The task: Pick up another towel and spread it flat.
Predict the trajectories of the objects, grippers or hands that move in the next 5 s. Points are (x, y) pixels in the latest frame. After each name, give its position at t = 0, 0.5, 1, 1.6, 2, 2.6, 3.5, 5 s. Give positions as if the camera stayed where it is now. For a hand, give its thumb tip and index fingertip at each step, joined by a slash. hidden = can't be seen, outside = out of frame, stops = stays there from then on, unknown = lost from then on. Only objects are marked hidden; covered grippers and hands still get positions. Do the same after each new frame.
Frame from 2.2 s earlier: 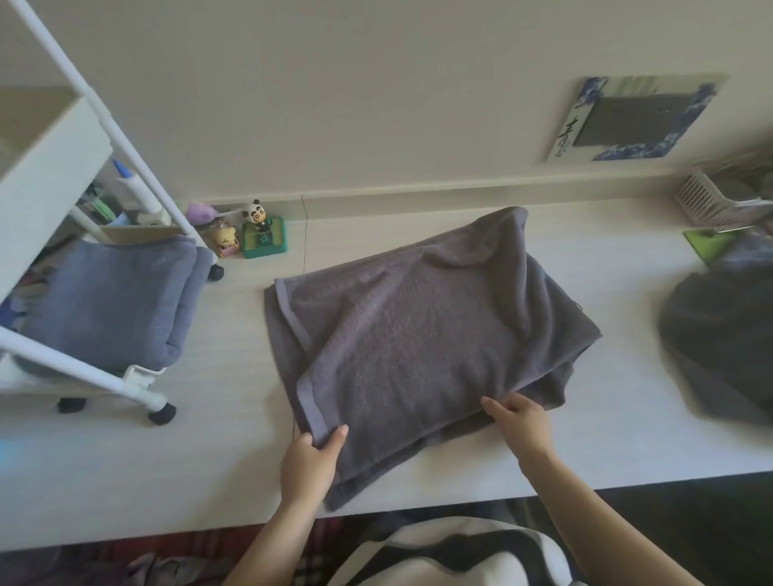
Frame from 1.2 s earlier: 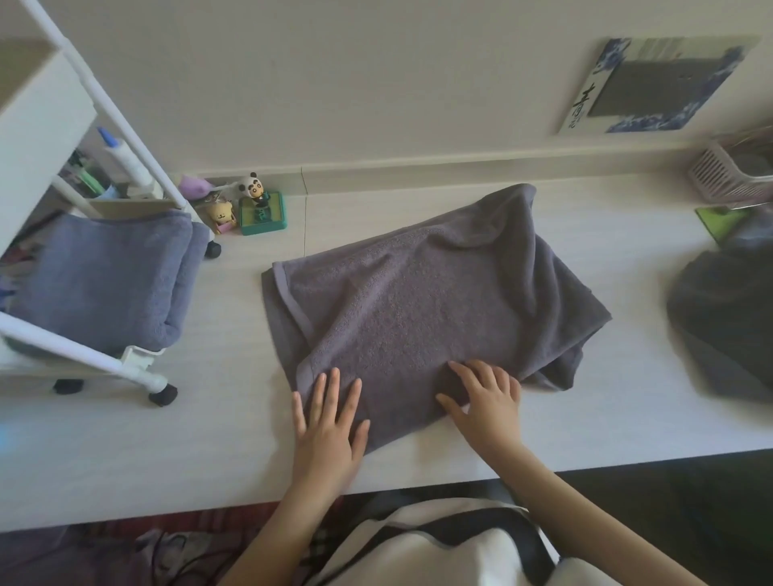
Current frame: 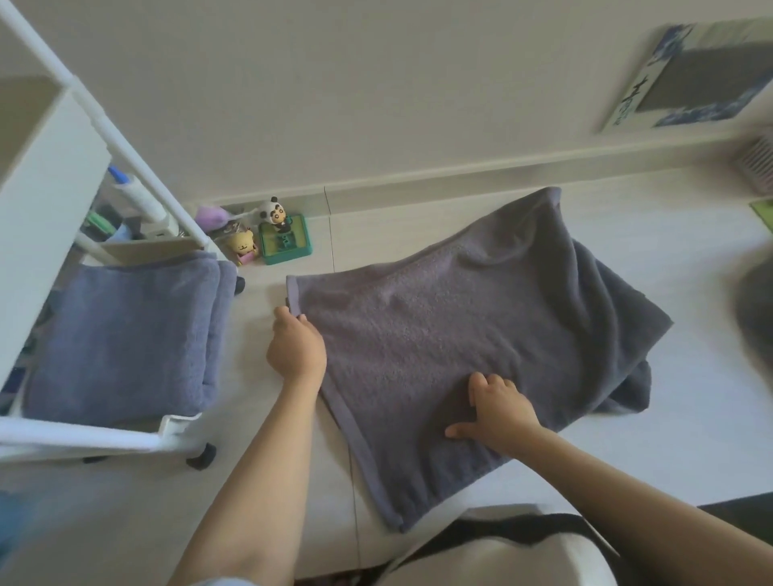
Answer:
gray-purple towel: (465, 344) (464, 346) (467, 343) (460, 336) (460, 341) (476, 346) (484, 339) (510, 337)
left hand: (296, 316)/(284, 316) (358, 293)/(329, 271) (434, 342)/(409, 308) (458, 364)/(443, 328) (443, 376)/(407, 350) (442, 380)/(411, 345) (535, 425)/(522, 414) (595, 235)/(578, 217)
right hand: (442, 426)/(468, 388) (444, 427)/(473, 395) (443, 423)/(468, 399) (567, 365)/(567, 355) (650, 351)/(625, 363) (719, 349)/(694, 355) (682, 398)/(688, 406) (676, 312)/(668, 301)

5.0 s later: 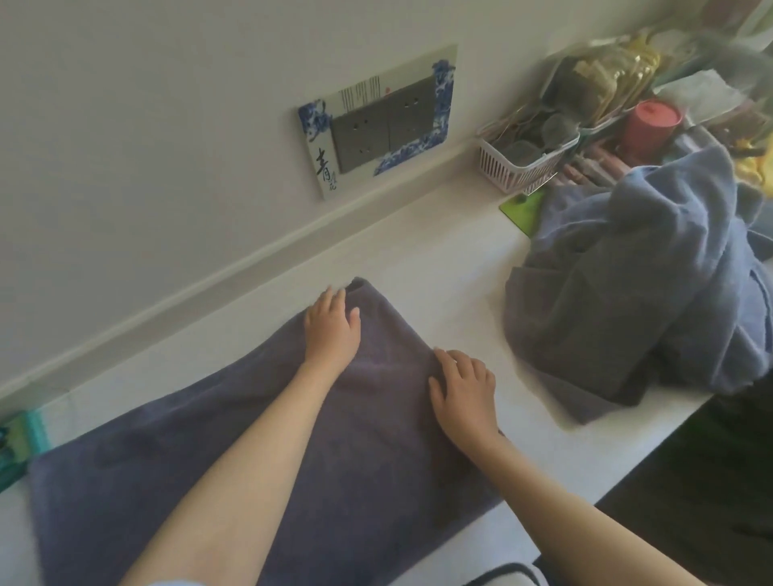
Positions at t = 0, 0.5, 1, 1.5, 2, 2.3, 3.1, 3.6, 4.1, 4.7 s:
gray-purple towel: (284, 471) (296, 452) (310, 442) (301, 425) (292, 417) (297, 417) (175, 396) outside (250, 532) (293, 407)
left hand: (353, 307)/(339, 288) (365, 277)/(345, 293) (372, 274)/(360, 265) (348, 298)/(335, 297) (332, 296)/(329, 304) (261, 332)/(254, 330) outside unknown
right hand: (434, 372)/(437, 350) (421, 361)/(420, 337) (436, 359)/(441, 335) (374, 266)/(391, 267) (380, 253)/(370, 257) (392, 254)/(385, 257) (412, 124)/(410, 119) outside (431, 187)/(429, 185) (373, 243)/(367, 231)

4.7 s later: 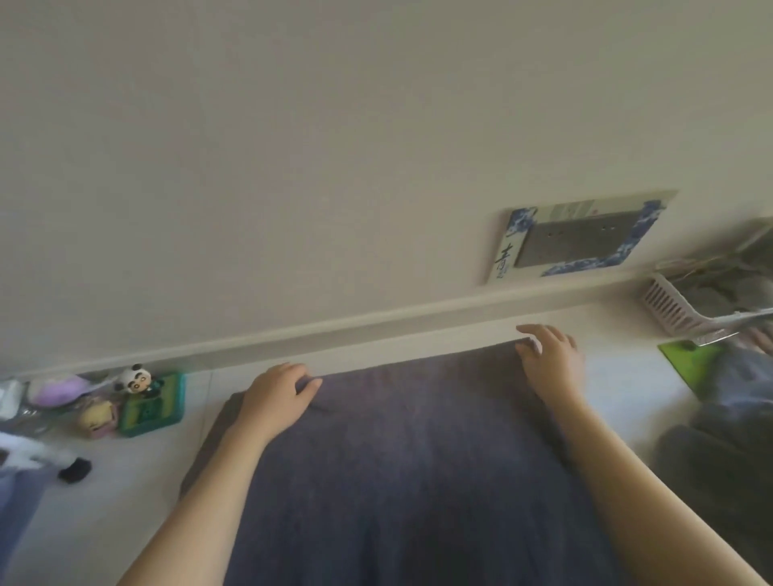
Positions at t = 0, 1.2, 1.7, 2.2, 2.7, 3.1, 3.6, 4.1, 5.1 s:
gray-purple towel: (411, 489) (397, 526) (397, 526) (392, 541) (438, 585) outside (498, 574) (484, 572) (412, 559)
left hand: (315, 374)/(299, 389) (294, 481)/(282, 444) (220, 579)/(222, 544) outside outside outside (433, 527)/(417, 504) (418, 517)/(403, 496) outside/(353, 546)
right hand: (523, 346)/(518, 332) (401, 474)/(412, 439) outside outside outside outside outside outside outside/(456, 585)

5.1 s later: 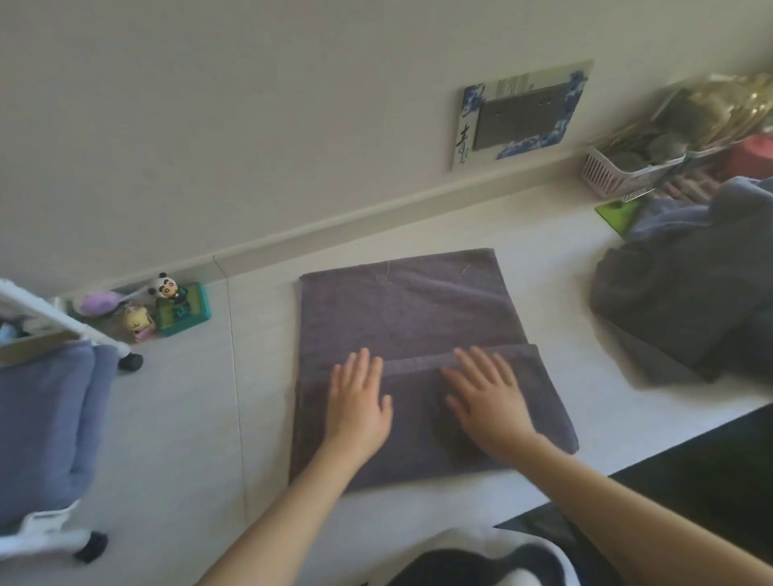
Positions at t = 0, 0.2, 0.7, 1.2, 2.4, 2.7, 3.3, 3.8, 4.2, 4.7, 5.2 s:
gray-purple towel: (420, 369) (419, 371) (421, 373) (417, 388) (396, 380) (392, 374) (389, 377) (395, 374) (440, 360) (464, 351) (465, 355)
left hand: (386, 401)/(374, 369) (401, 433)/(385, 395) (396, 491)/(391, 459) (392, 481)/(386, 475) (344, 331)/(328, 335) (373, 371)/(362, 341) (303, 391)/(264, 385) (314, 359)/(303, 365) (415, 312)/(383, 307) (516, 328)/(490, 318) (464, 337)/(436, 313)
right hand: (452, 395)/(455, 380) (452, 416)/(454, 387) (471, 466)/(469, 445) (469, 464)/(471, 463) (414, 310)/(424, 312) (388, 355)/(391, 334) (385, 348)/(388, 322) (376, 360)/(375, 344) (502, 334)/(484, 339) (532, 313)/(501, 334) (505, 345)/(507, 309)

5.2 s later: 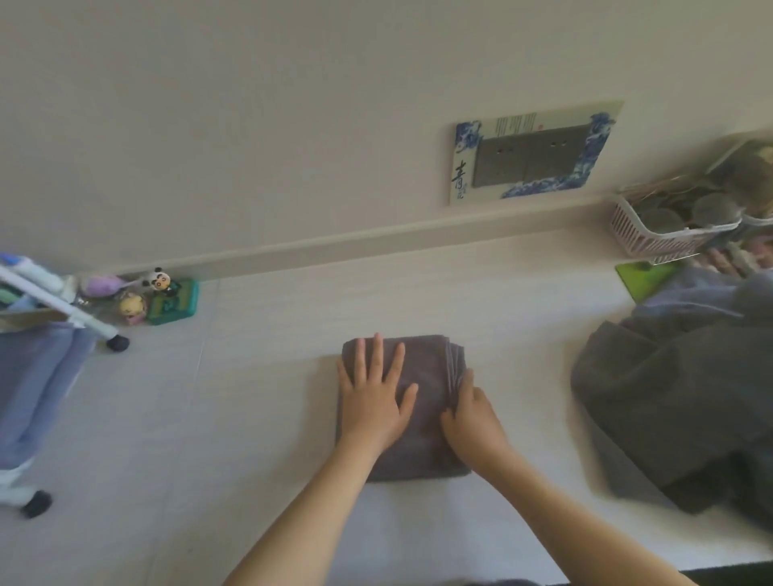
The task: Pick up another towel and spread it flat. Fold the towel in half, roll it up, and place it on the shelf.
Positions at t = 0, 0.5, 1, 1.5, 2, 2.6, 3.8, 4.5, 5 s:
gray-purple towel: (405, 408) (400, 406) (367, 436) (335, 467) (270, 459) (52, 378) (22, 385) (11, 378) (11, 378)
left hand: (410, 387)/(393, 354) (406, 383)/(393, 349) (353, 413)/(327, 402) (299, 473)/(249, 492) (200, 478)/(227, 477) outside outside (111, 368)/(103, 342) (414, 356)/(423, 344)
right hand: (450, 407)/(468, 366) (423, 407)/(433, 372) (407, 415)/(423, 372) (360, 442)/(393, 425) (280, 445)/(294, 442) (58, 355)/(71, 336) outside/(3, 319) (170, 322)/(163, 315) (469, 348)/(463, 334)

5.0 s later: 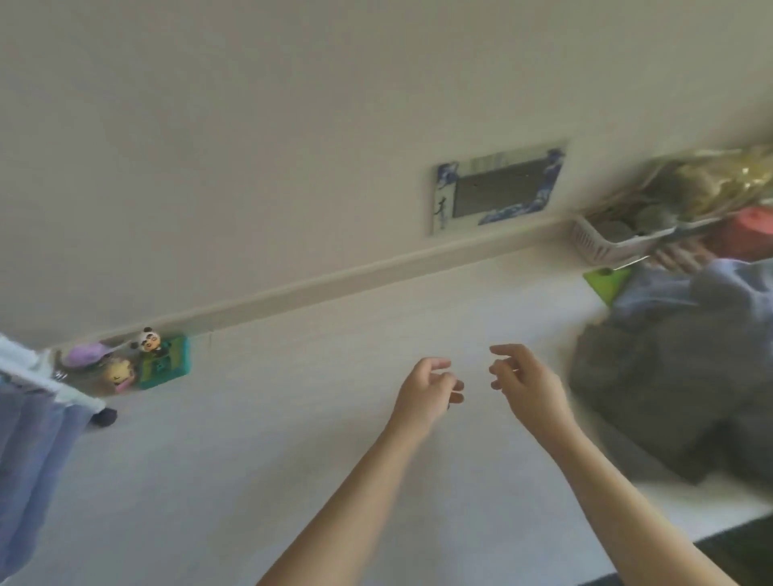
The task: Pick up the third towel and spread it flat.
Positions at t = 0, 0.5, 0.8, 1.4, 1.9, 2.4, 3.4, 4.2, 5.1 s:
gray-purple towel: (682, 375) (682, 375) (676, 382) (644, 329) (458, 342) (385, 434) (399, 444) (410, 417) (435, 422)
left hand: (447, 376)/(453, 364) (669, 343)/(662, 345) (716, 332)/(702, 333) (578, 234)/(579, 245) (312, 292)/(310, 307) (238, 415)/(230, 428) (205, 460)/(205, 475) (300, 418)/(280, 391) (254, 433)/(243, 444)
right hand: (497, 363)/(488, 350) (753, 370)/(770, 356) outside outside (496, 300)/(494, 299) (336, 407)/(333, 399) (250, 438)/(268, 441) (292, 310)/(289, 342) (369, 363)/(386, 392)

